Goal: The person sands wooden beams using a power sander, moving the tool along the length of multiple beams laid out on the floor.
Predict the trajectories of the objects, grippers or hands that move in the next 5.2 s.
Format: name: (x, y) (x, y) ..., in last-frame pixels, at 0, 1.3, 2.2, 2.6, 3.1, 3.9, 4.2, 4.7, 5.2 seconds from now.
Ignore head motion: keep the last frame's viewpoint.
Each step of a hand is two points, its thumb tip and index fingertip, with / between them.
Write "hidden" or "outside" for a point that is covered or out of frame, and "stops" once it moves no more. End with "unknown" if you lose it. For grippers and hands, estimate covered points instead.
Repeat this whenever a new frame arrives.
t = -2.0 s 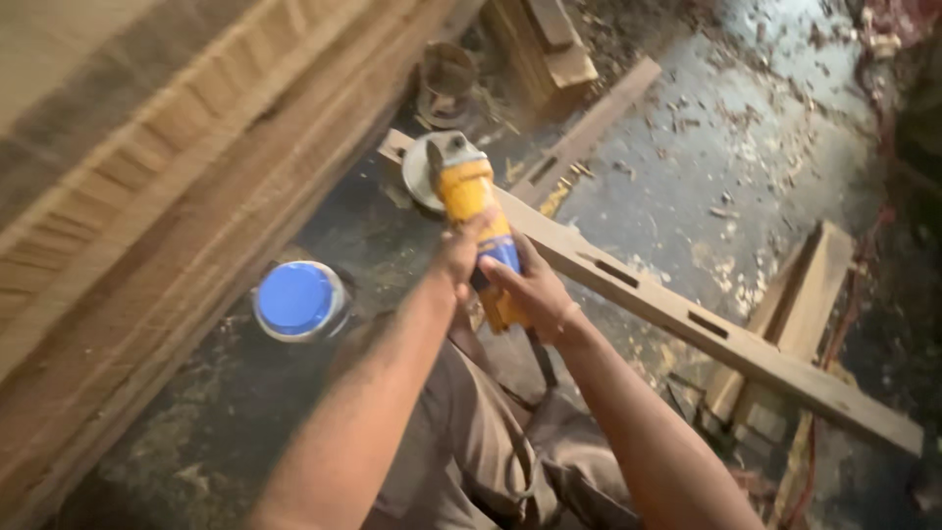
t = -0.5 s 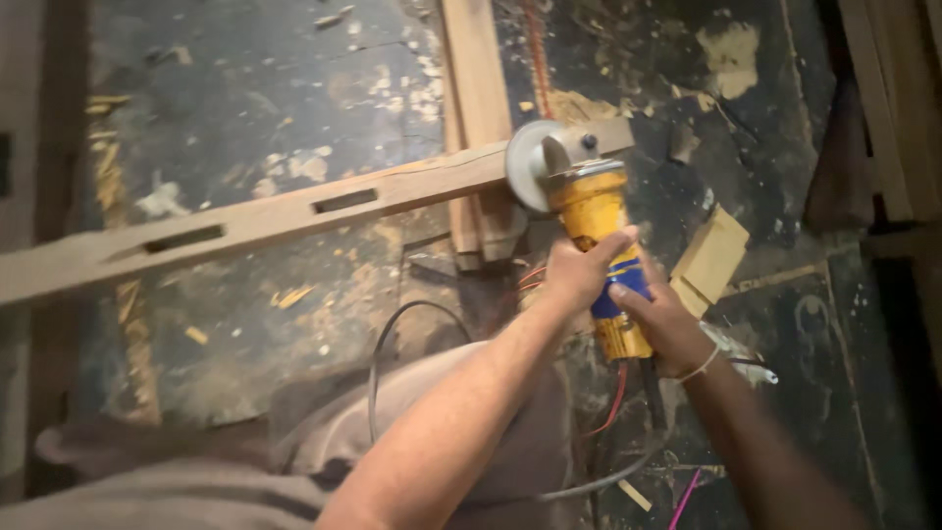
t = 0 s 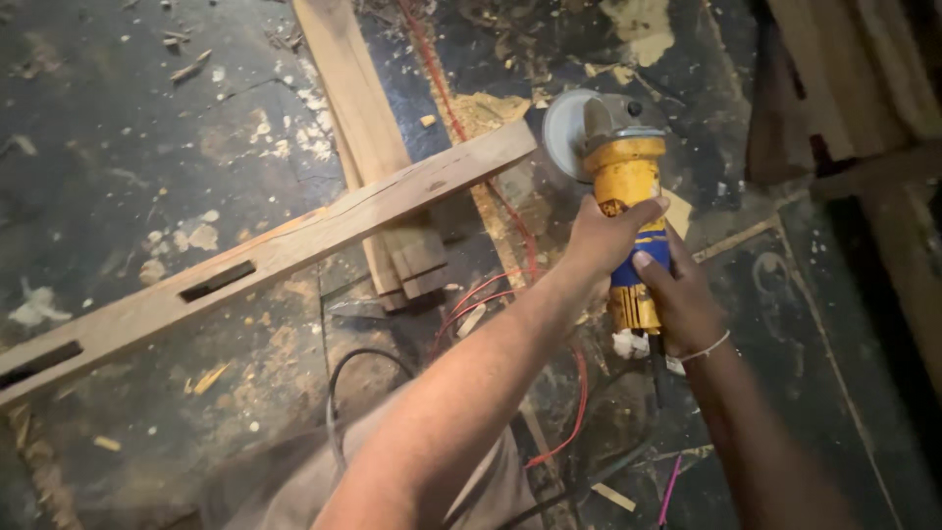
yellow and blue power sander: (627, 203) (526, 238) outside outside (83, 420) (649, 234) (657, 274) (518, 303) (513, 274)
light wooden beam with three slots: (41, 365) (41, 365) (41, 365) (41, 365) (41, 365) (41, 365) (41, 365) (41, 365) (139, 317)
left hand: (660, 203)/(625, 201) (552, 241)/(524, 233) outside outside (82, 416)/(120, 381) (687, 232)/(653, 223) (678, 308)/(648, 271) (441, 497)/(415, 428) (88, 345)/(60, 328)
right hand: (638, 259)/(644, 219) (546, 307)/(553, 254) (26, 483)/(20, 398) outside (147, 477)/(138, 386) (656, 299)/(650, 258) (642, 319)/(627, 291) (555, 343)/(495, 281) (548, 331)/(481, 272)

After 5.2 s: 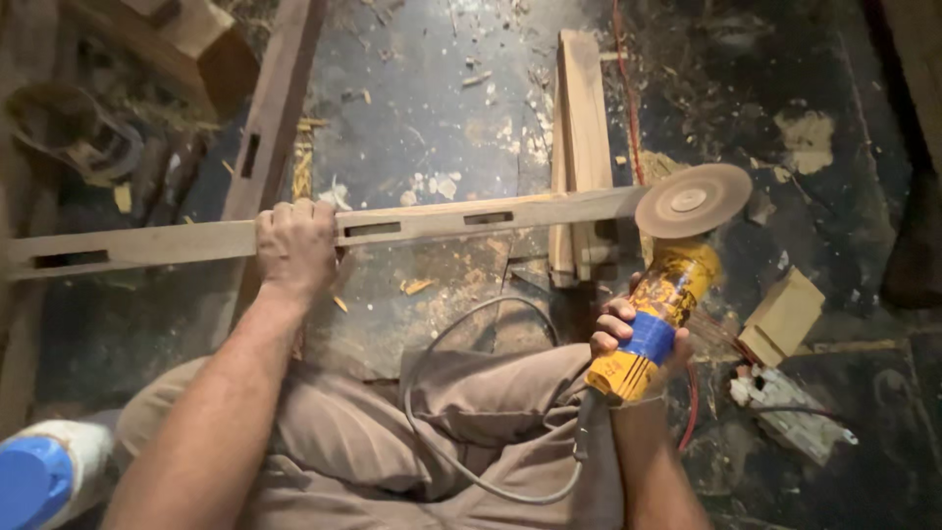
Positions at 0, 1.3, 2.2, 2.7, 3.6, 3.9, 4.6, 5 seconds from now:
yellow and blue power sander: (670, 290) (444, 304) (718, 322) (539, 311) (686, 317) (694, 307) (763, 377) (765, 372)
light wooden beam with three slots: (371, 230) (325, 250) (387, 243) (371, 237) (379, 236) (396, 234) (403, 230) (408, 228)
left hand: (336, 235)/(327, 216) (261, 257)/(265, 227) (284, 262)/(286, 209) (278, 274)/(278, 217) (282, 245)/(285, 210) (298, 260)/(293, 211) unknown
right hand: (688, 340)/(639, 283) (449, 364)/(468, 262) (686, 367)/(736, 305) (531, 362)/(569, 270) (659, 367)/(706, 293) (691, 351)/(643, 334) (788, 405)/(735, 340) (754, 436)/(690, 376)

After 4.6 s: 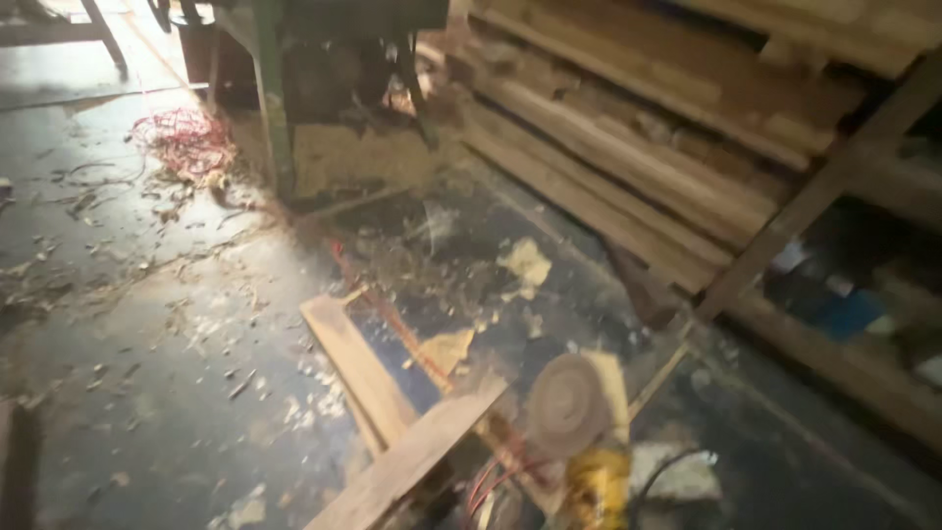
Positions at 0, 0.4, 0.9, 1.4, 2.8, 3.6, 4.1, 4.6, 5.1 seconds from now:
yellow and blue power sander: (593, 478) (590, 477) (435, 497) outside outside outside (514, 444) (448, 472) (457, 471)
right hand: (621, 491)/(559, 460) outside/(547, 520) outside/(423, 529) outside outside outside/(360, 526) (518, 504)/(525, 412) (463, 516)/(415, 522) (483, 503)/(430, 504)

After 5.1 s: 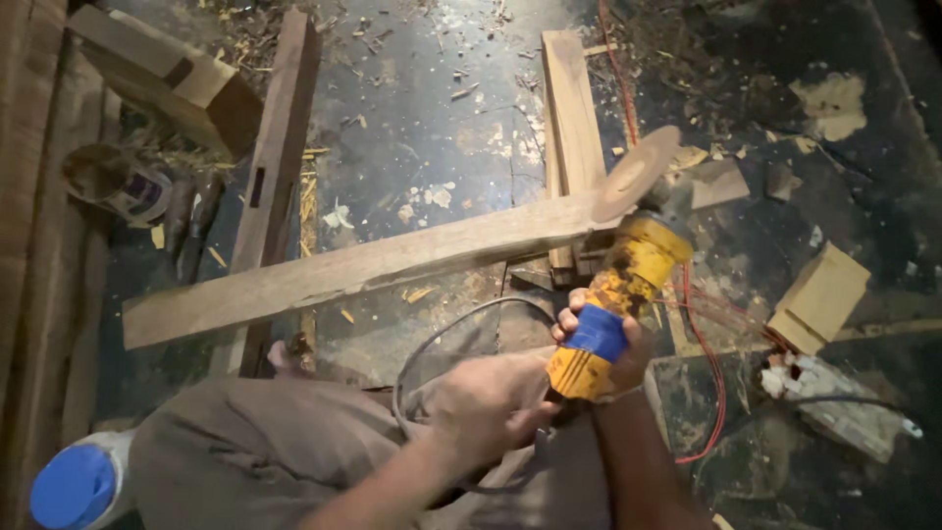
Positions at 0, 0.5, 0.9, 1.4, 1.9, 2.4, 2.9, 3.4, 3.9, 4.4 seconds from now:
yellow and blue power sander: (626, 280) (634, 282) (628, 289) (627, 289) (607, 271) (599, 272) (594, 282) (621, 285) (622, 287) (645, 294)
light wooden beam with three slots: (419, 255) (425, 261) (395, 241) (338, 212) (320, 211) (334, 212) (309, 219) stops
dark wooden beam with one slot: (256, 228) (256, 228) (256, 228) (256, 228) (256, 228) (256, 228) (256, 228) (257, 227) (224, 219) (408, 220)
left hand: (547, 407)/(540, 366) (397, 269)/(427, 239) (370, 273)/(390, 222) (354, 228)/(335, 209) (340, 230)/(327, 190) (345, 234)/(328, 205) (325, 217)/(291, 192) (291, 244)/(235, 224) (253, 234)/(212, 210) (431, 241)/(419, 194)
right hand: (638, 322)/(585, 299) (645, 329)/(591, 309) (640, 337)/(587, 308) (641, 338)/(583, 319) (616, 316)/(560, 298) (612, 314)/(557, 299) (612, 329)/(557, 313) (644, 331)/(584, 313) (637, 334)/(577, 318) (667, 347)/(605, 322)

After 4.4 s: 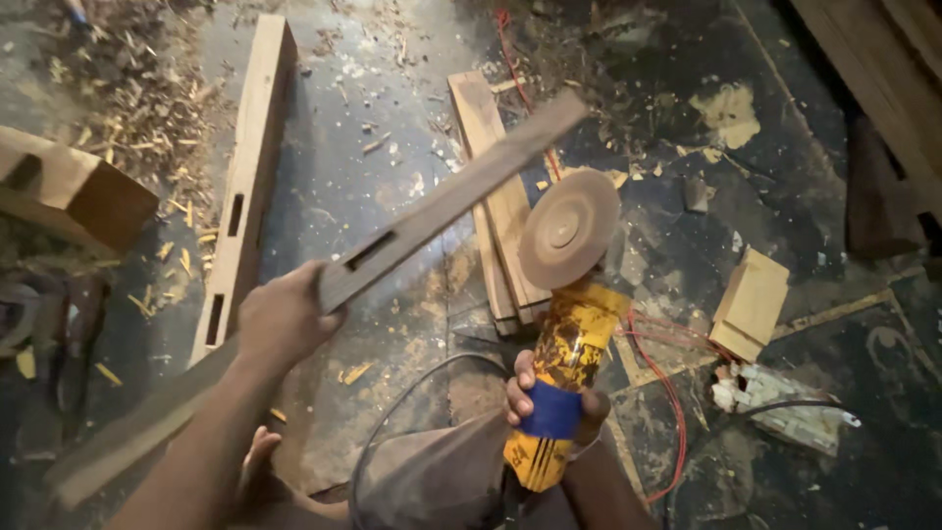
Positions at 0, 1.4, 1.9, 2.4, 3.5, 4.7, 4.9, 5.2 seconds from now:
yellow and blue power sander: (567, 342) (504, 320) (384, 367) (250, 413) (210, 417) (363, 345) (451, 308) (519, 275)
dark wooden beam with one slot: (316, 294) (342, 255) (401, 255) (355, 267) (346, 272) stops
left hand: (345, 312)/(325, 265) (426, 485)/(416, 438) (174, 380)/(179, 358) (159, 403)/(146, 363) (210, 419)/(248, 394) (363, 343)/(377, 329) (444, 308)/(463, 296) (524, 269)/(539, 273)
right hand: (594, 398)/(532, 375) (516, 373)/(474, 357) (372, 438)/(400, 351) (267, 475)/(260, 356) (246, 444)/(221, 371) (378, 383)/(367, 304) (469, 345)/(476, 272) (528, 308)/(534, 243)

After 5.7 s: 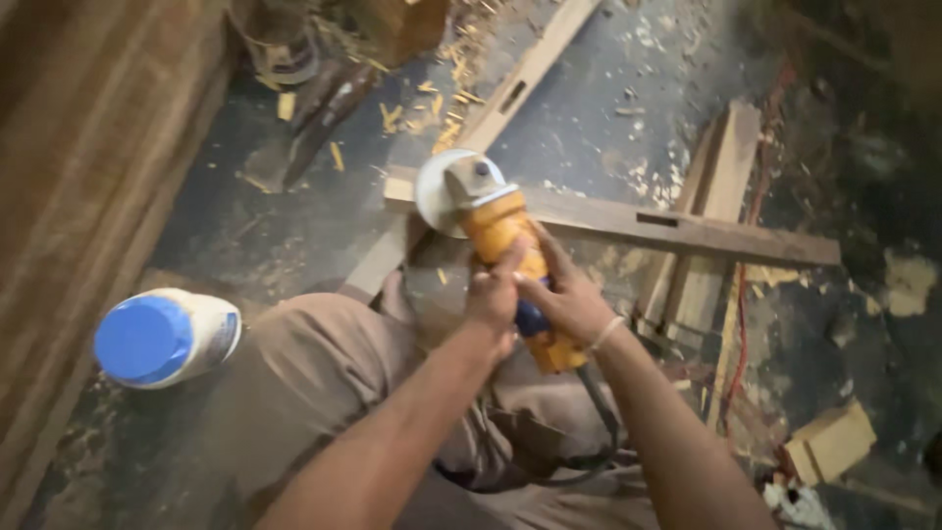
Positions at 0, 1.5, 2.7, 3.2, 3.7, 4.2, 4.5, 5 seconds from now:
yellow and blue power sander: (508, 253) (627, 286) (824, 315) (569, 271) (466, 247) (726, 312) (828, 319) (800, 335)
left hand: (519, 240)/(519, 241) (650, 281)/(637, 273) (866, 320)/(839, 329) (594, 261)/(597, 264) (478, 242)/(474, 230) (757, 314)/(748, 310) (862, 324)/(842, 341) (832, 335)/(808, 344)
right hand: (518, 282)/(536, 221) (637, 322)/(653, 264) (828, 342)/(845, 304) (578, 300)/(597, 245) (475, 278)/(492, 211) (731, 343)/(753, 291) (836, 348)/(854, 303) (836, 400)/(821, 344)

